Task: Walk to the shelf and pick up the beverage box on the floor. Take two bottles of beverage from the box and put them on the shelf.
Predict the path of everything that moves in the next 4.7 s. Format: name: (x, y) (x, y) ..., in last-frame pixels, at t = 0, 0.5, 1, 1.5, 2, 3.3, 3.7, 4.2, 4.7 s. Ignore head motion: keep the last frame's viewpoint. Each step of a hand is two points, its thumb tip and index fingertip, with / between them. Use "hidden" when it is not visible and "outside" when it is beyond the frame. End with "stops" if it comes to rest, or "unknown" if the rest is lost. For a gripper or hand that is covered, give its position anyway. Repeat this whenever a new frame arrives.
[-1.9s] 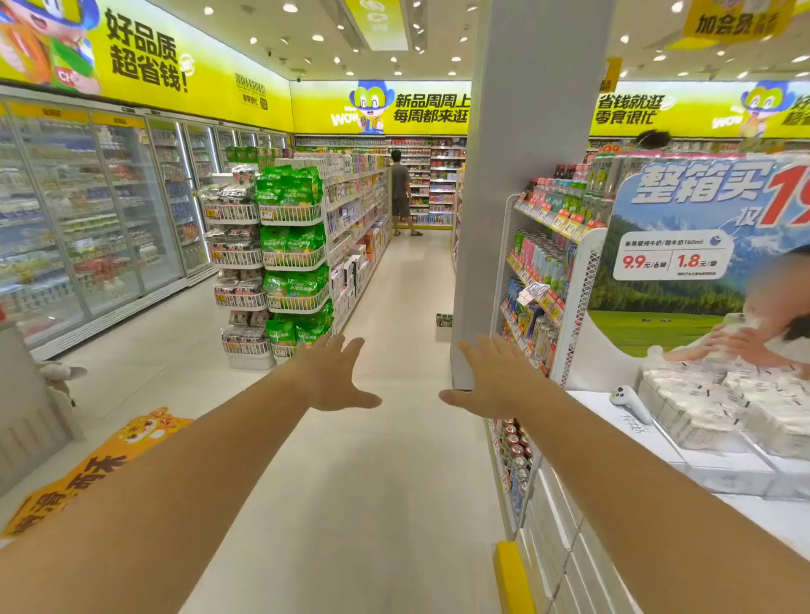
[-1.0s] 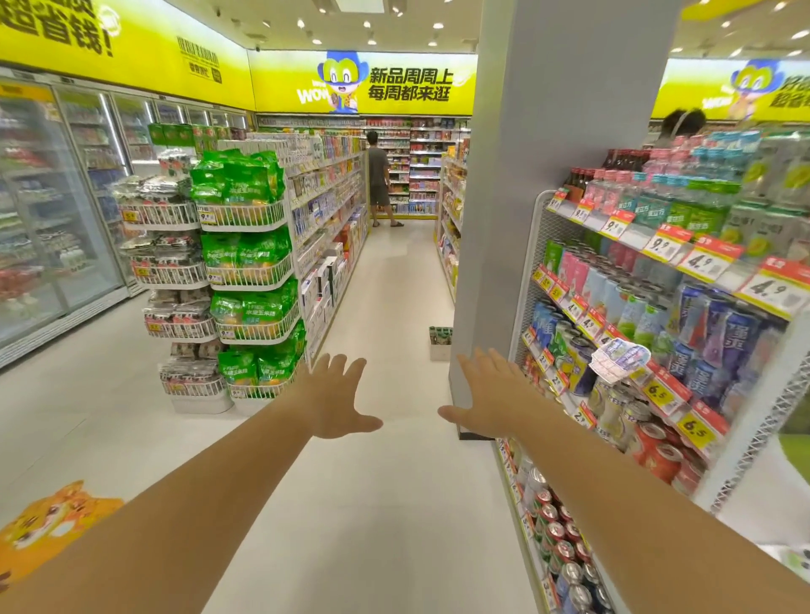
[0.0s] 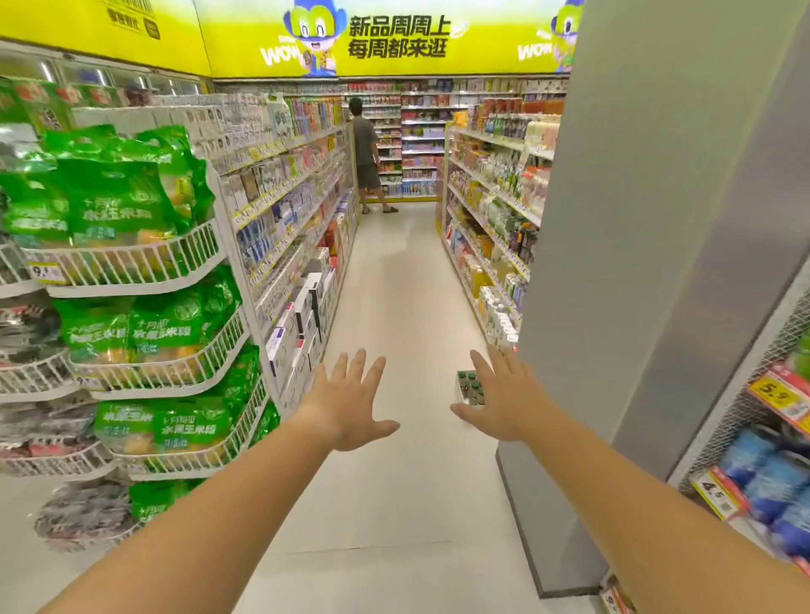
green-capped Starbucks coffee bottle: hidden hidden hidden (472, 379) (472, 379) (473, 393) (474, 387) (501, 331) (524, 277)
green-capped Starbucks coffee bottle: hidden hidden hidden (479, 387) (479, 387) (481, 395) (482, 393) (506, 342) (531, 287)
left hand: (399, 418)/(380, 350) (395, 291)/(389, 259) (410, 255)/(413, 236) (449, 256)/(466, 243) (464, 299)/(487, 295) (473, 398)/(477, 394) (474, 391)/(476, 389) (496, 336)/(502, 335) (524, 281)/(526, 281)
right hand: (453, 401)/(475, 346) (426, 291)/(444, 271) (436, 264)/(455, 255) (462, 268)/(485, 268) (477, 311)/(497, 316) (476, 395)/(486, 397) (477, 393)/(483, 393) (500, 346)/(510, 342) (530, 290)/(534, 285)

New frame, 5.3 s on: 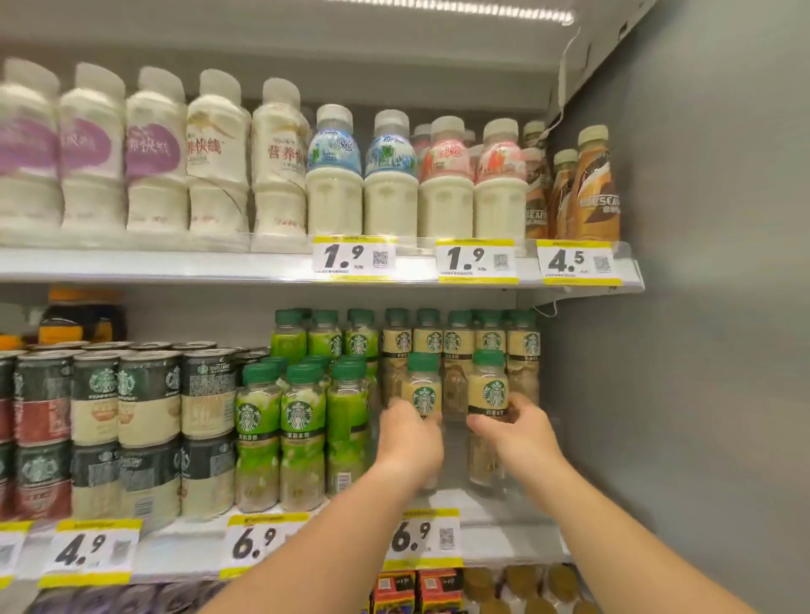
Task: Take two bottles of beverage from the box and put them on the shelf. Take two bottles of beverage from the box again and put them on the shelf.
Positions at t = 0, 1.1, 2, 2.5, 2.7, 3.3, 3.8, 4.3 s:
green-capped Starbucks coffee bottle: (423, 411) (399, 410) stops
green-capped Starbucks coffee bottle: (487, 415) (439, 413) (438, 411) (436, 403) stops
left hand: (428, 410)/(406, 403) (407, 449)/(369, 425) (421, 460)/(384, 429) (407, 592)/(380, 491) outside/(359, 576) outside outside outside
right hand: (467, 419)/(481, 399) (430, 458)/(443, 438) (440, 454)/(466, 421) (433, 565)/(469, 488) outside/(477, 590) outside outside outside

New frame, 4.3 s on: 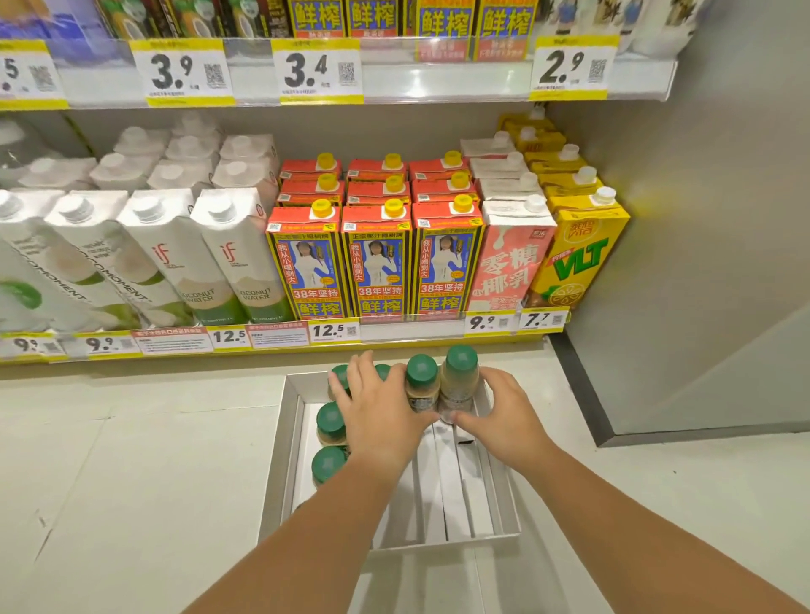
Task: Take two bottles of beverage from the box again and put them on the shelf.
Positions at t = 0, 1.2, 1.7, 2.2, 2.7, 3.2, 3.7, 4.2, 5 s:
green-capped Starbucks coffee bottle: (421, 385) (422, 299) outside hidden outside outside outside outside outside
green-capped Starbucks coffee bottle: (458, 382) (478, 311) outside hidden outside outside outside outside outside
left hand: (444, 409)/(403, 369) (435, 320)/(411, 288) outside unknown
right hand: (448, 415)/(464, 371) (457, 334)/(468, 289) outside unknown

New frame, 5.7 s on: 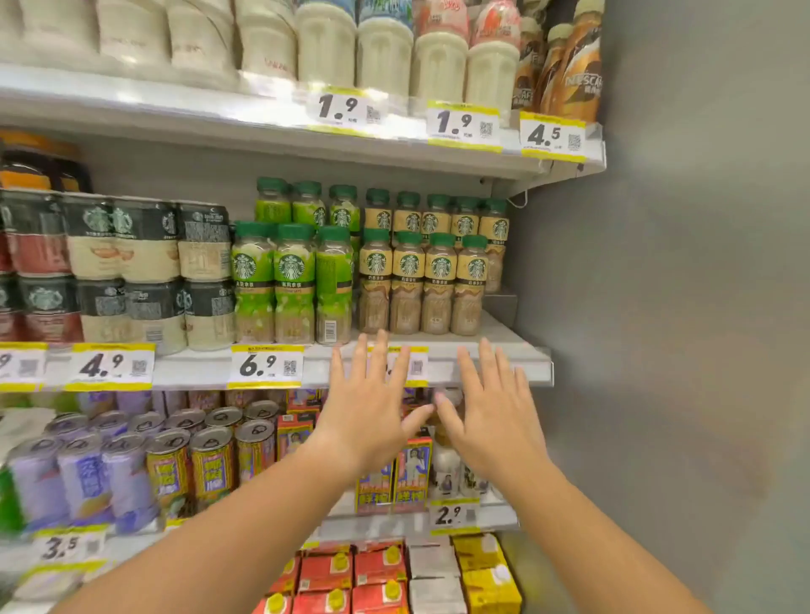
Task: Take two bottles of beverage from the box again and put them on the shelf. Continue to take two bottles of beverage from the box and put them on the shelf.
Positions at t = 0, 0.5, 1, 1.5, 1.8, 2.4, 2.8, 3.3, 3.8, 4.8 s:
green-capped Starbucks coffee bottle: hidden outside outside outside outside outside outside outside outside (406, 242)
green-capped Starbucks coffee bottle: hidden outside outside outside outside outside outside outside outside (517, 253)
left hand: (431, 401)/(405, 341) outside/(315, 553) outside outside outside outside outside outside outside (412, 206)/(415, 212)
right hand: (439, 392)/(464, 349) outside/(421, 554) outside outside outside outside outside outside outside (508, 253)/(517, 236)

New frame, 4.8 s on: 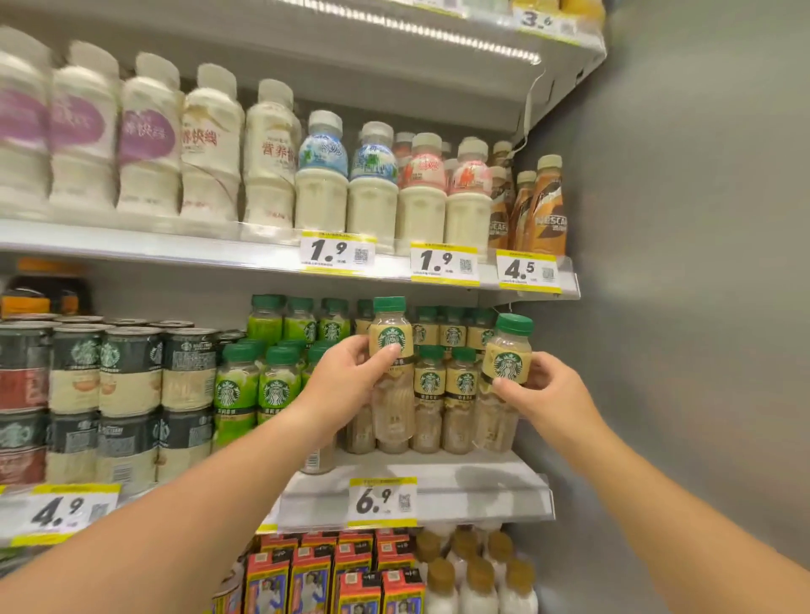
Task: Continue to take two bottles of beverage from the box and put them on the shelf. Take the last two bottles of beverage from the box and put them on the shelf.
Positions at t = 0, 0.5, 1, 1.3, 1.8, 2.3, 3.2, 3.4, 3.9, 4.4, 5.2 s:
green-capped Starbucks coffee bottle: (391, 375) (370, 413) (369, 411) (365, 404) (365, 403) (365, 406) (362, 392) stops
green-capped Starbucks coffee bottle: (502, 384) (501, 413) (499, 413) (493, 406) (489, 401) stops
left hand: (397, 341)/(401, 343) (377, 391)/(368, 381) (388, 441)/(369, 431) (378, 437)/(358, 435) (378, 434)/(362, 445) (377, 438)/(365, 445) (371, 547)/(340, 459) outside/(320, 537) outside outside outside
right hand: (494, 382)/(502, 364) (495, 406)/(500, 390) (489, 433)/(500, 417) (486, 427)/(496, 412) (486, 420)/(488, 411) (484, 420)/(487, 410) (439, 515)/(468, 458) outside/(460, 552) outside outside outside

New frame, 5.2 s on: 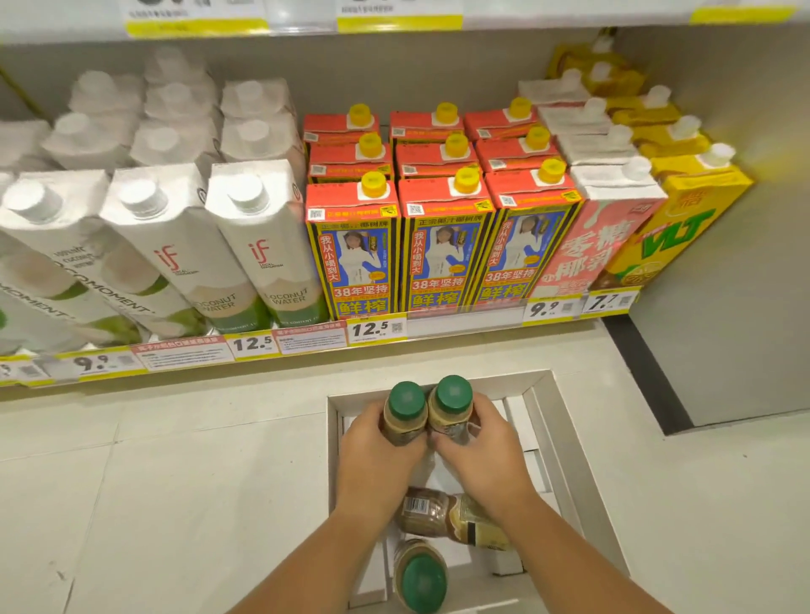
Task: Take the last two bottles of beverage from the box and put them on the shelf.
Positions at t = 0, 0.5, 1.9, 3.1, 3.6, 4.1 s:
green-capped Starbucks coffee bottle: (404, 415) (417, 260) hidden hidden hidden hidden
green-capped Starbucks coffee bottle: (451, 409) (556, 236) hidden hidden hidden hidden
left hand: (430, 436)/(411, 410) (465, 298)/(436, 257) unknown
right hand: (433, 439)/(446, 399) (519, 297)/(543, 241) unknown

